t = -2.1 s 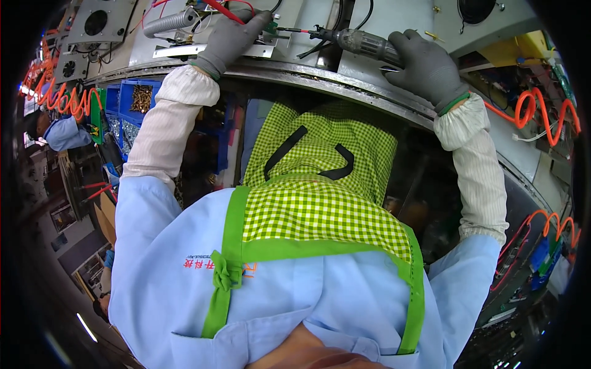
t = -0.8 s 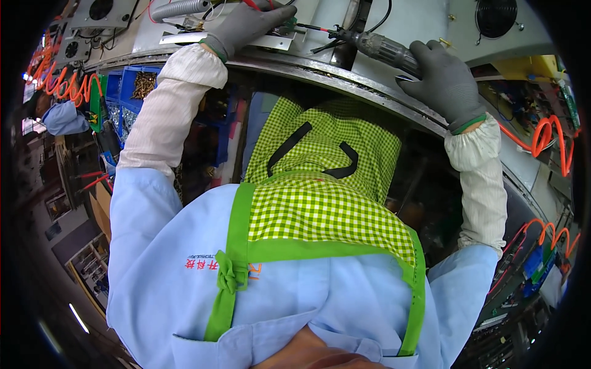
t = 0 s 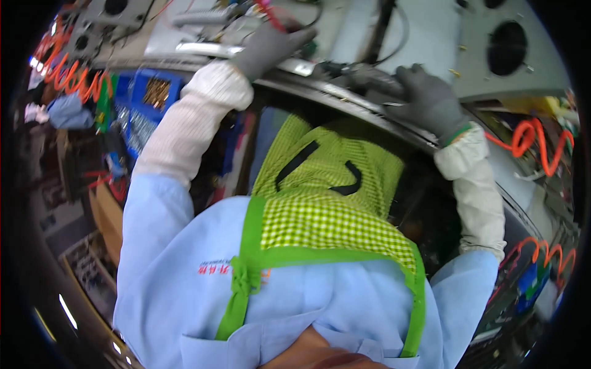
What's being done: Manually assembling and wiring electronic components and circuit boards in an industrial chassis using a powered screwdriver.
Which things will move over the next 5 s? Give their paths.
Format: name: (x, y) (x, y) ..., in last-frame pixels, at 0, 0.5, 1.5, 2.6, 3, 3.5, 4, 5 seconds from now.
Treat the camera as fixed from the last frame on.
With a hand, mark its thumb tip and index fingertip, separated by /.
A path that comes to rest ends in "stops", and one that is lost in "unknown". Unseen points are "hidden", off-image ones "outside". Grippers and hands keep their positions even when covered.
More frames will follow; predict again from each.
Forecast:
grey powered screwdriver: (371, 80) (393, 79) (388, 81) (405, 85) (409, 117) (393, 133) (373, 138) (392, 104)
thick red cable: (266, 9) outside outside outside outside outside outside outside
left hand: (313, 33)/(304, 33) (309, 34)/(303, 33) (274, 58)/(271, 47) (281, 57)/(277, 42) (303, 58)/(315, 57) (281, 50)/(301, 68) (299, 56)/(313, 73) (310, 30)/(308, 31)
right hand: (393, 104)/(402, 78) (424, 112)/(433, 86) (426, 113)/(433, 77) (437, 130)/(449, 89) (432, 169)/(455, 127) (404, 176)/(429, 145) (377, 181)/(397, 152) (403, 143)/(419, 117)

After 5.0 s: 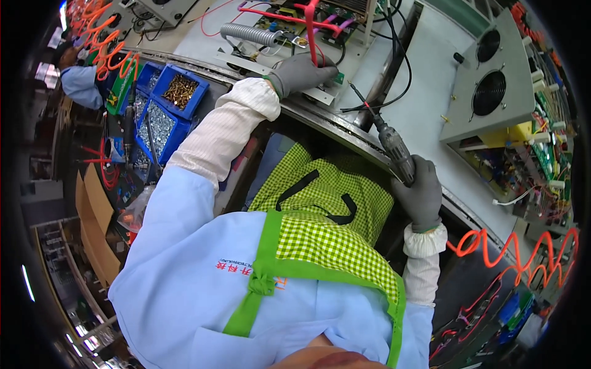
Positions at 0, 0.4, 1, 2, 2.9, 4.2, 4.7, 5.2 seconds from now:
grey powered screwdriver: (392, 145) (388, 137) (390, 140) (396, 125) (397, 126) (396, 120) (455, 237) hidden
thick red cable: (309, 20) (304, 25) (306, 34) (310, 46) (317, 50) (327, 37) (316, 18) (344, 26)
left hand: (333, 70)/(330, 72) (331, 71)/(327, 72) (332, 73)/(327, 73) (331, 74)/(333, 73) (338, 75)/(331, 74) (339, 72)/(332, 71) (338, 73)/(332, 77) (327, 84)/(321, 67)
right hand: (398, 180)/(414, 158) (398, 172)/(411, 149) (401, 175)/(414, 152) (416, 155)/(420, 128) (407, 151)/(414, 128) (404, 147)/(416, 130) (466, 258)/(472, 251) (453, 207)/(469, 204)

